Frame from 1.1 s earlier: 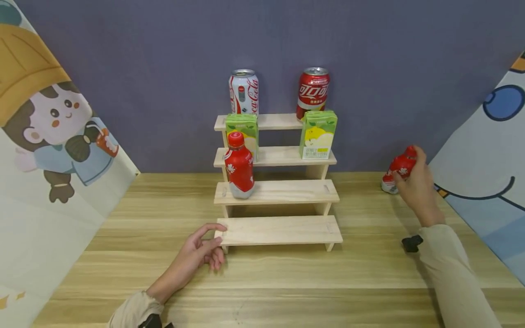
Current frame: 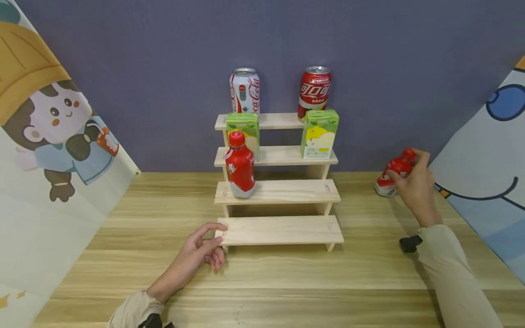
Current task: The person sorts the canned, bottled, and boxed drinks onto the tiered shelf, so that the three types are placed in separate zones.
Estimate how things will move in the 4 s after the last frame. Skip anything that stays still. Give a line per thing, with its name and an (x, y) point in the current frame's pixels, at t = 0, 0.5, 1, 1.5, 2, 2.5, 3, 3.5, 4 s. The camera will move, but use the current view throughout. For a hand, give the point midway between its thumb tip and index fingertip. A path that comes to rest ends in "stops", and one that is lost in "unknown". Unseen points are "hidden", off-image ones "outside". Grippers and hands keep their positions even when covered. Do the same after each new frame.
red plastic drink bottle: (395, 173) (390, 169) (383, 162) (379, 158) (373, 156) (366, 157) (352, 162) (337, 166) (319, 166)
right hand: (406, 160) (400, 156) (394, 150) (389, 144) (382, 143) (372, 146) (356, 153) (340, 158) (323, 156)

